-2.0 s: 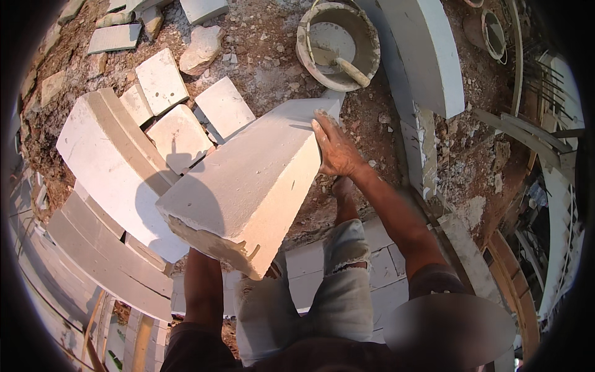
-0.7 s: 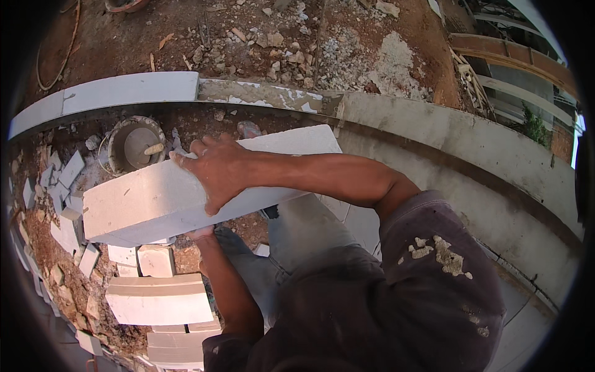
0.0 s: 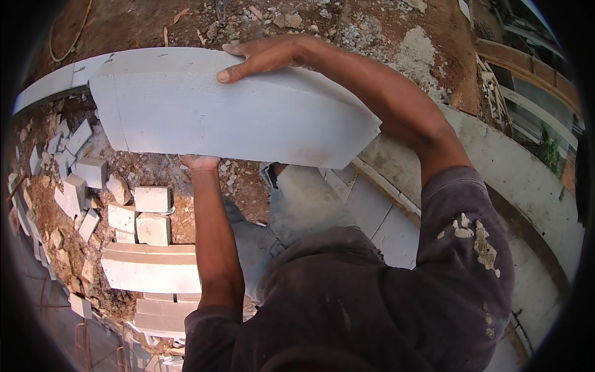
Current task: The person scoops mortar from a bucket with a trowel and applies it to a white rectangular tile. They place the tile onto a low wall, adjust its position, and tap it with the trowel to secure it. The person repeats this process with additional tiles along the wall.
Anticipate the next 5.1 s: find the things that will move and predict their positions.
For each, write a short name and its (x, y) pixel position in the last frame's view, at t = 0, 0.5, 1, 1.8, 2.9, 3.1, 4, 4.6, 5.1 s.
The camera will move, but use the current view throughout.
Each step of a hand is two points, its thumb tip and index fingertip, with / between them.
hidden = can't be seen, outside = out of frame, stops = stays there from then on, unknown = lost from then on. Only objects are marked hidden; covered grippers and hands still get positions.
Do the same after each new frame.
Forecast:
large white concrete block: (228, 107) (246, 47) (279, 35) (274, 37) (281, 57) (281, 57) (293, 66) (274, 60) (282, 58)
left hand: (177, 130)/(190, 112) (198, 76)/(226, 60) (186, 210)/(194, 205) (228, 57)/(221, 23) (223, 59)/(243, 30) (224, 59)/(243, 30) (215, 62)/(235, 32) (237, 43)/(232, 23) (205, 59)/(221, 25)
right hand: (225, 94)/(233, 54) (305, 70)/outside (312, 55)/(309, 12) (295, 58)/(292, 23) (287, 73)/(284, 41) (287, 72)/(283, 42) (333, 72)/(342, 61) (346, 64)/(351, 64) (341, 49)/(345, 51)

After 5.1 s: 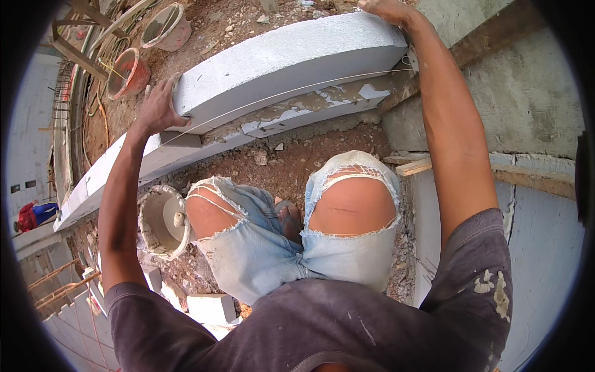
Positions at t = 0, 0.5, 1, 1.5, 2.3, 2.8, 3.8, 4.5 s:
large white concrete block: (288, 67) (289, 71) (286, 74) (289, 77) (267, 81) (267, 80) (220, 67) (228, 77)
left hand: (182, 122)/(177, 71) (184, 117)/(175, 72) (186, 113)/(178, 68) (186, 114)/(178, 69) (185, 92)/(170, 88) (180, 91)/(169, 97) (166, 93)/(173, 100) (175, 98)/(173, 105)
right hand: (364, 13)/(376, 18) (380, 14)/(392, 18) (383, 15)/(392, 20) (380, 16)/(396, 23) (366, 6)/(396, 17) (328, 3)/(349, 21) outside/(250, 10) (185, 84)/(205, 94)

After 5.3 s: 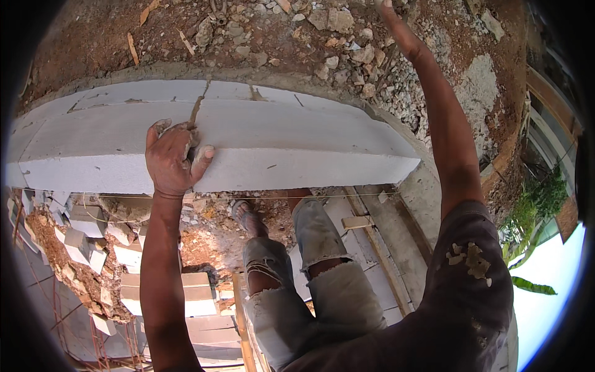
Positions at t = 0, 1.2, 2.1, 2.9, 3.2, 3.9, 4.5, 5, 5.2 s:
large white concrete block: (302, 149) (306, 154) (308, 158) (297, 175) (290, 193) stops
left hand: (213, 147)/(189, 142) (197, 146)/(178, 127) (194, 146)/(177, 132) (194, 160)/(163, 133) (226, 248)/(224, 247) (242, 264)/(245, 252) (236, 289)/(243, 286) (215, 293)/(222, 287) (197, 286)/(204, 280)
right hand: (382, 8)/(373, 6) (378, 109)/(377, 103) (383, 121)/(388, 119) (381, 128)/(379, 111) (389, 183)/(398, 166) (341, 214)/(344, 199) (287, 219)/(284, 191) (302, 139)/(295, 117) (205, 172)/(216, 142)

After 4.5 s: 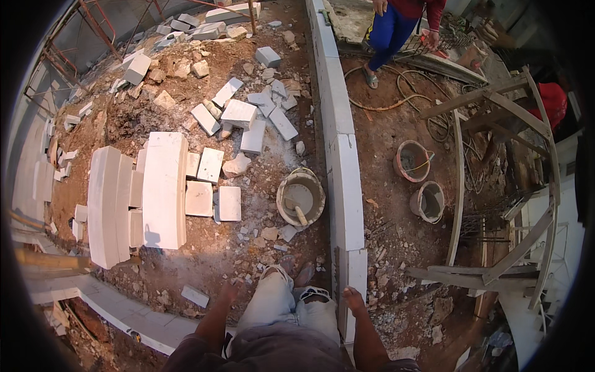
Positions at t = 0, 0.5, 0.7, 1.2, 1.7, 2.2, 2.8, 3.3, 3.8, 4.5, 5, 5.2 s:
mallet with green handle: hidden hidden hidden hidden (320, 18) (320, 18) (320, 19) (273, 51) (216, 81) (223, 224) (255, 344) (343, 333)
left hand: (240, 281)/(239, 286) (238, 264)/(235, 269) (236, 247)/(234, 252) (187, 114)/(190, 121) (203, 171)/(205, 179) (212, 103)/(212, 115) (251, 101)/(253, 120) (309, 114)/(313, 125) (307, 173)/(309, 174) (347, 243)/(347, 238) (342, 241)/(345, 233) (351, 244)/(355, 233)
right hand: (344, 290)/(345, 286) (376, 278)/(375, 275) (369, 257)/(369, 257) (341, 140)/(344, 145) (325, 79)/(328, 86) (323, 34)/(329, 35) (318, 16)/(318, 19) (274, 47)/(277, 48) (222, 75)/(222, 72) (175, 191)/(171, 190) (239, 343)/(242, 343) (326, 346)/(332, 344)

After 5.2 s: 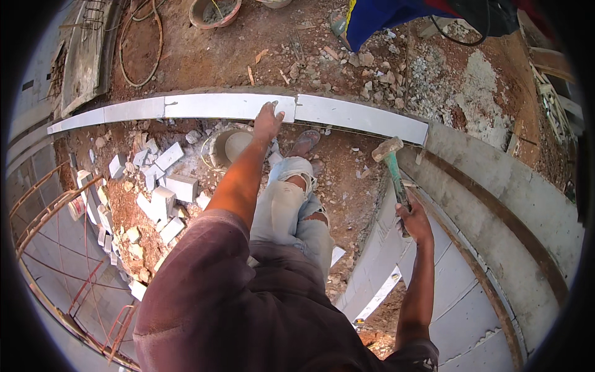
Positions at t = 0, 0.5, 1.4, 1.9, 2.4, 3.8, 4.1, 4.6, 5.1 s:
mallet with green handle: (394, 172) (335, 77) (325, 92) (323, 90) (328, 90) (350, 137) (338, 135) (329, 129) (324, 137)
left hand: (285, 114)/(274, 103) (310, 99)/(285, 86) (311, 99)/(284, 85) (309, 97)/(283, 85) (293, 95)/(285, 81) (290, 92)/(285, 88) stops
right hand: (397, 207)/(403, 191) (346, 89)/(349, 78) (334, 92)/(335, 81) (334, 97)/(334, 86) (340, 97)/(342, 89) (346, 140)/(347, 130) (342, 143)/(344, 133) (340, 143)/(342, 134) (334, 147)/(337, 137)

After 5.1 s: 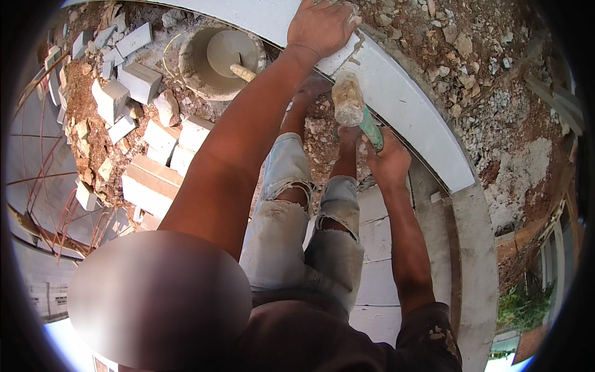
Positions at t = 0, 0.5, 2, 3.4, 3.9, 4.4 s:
mallet with green handle: (361, 116) (378, 97) (408, 63) (502, 144) (497, 139) (489, 141)
right hand: (366, 142)/(379, 131) (373, 127)/(386, 121) (413, 71)/(419, 72) (496, 155)/(499, 149) (491, 152)/(492, 149) (482, 154)/(481, 153)

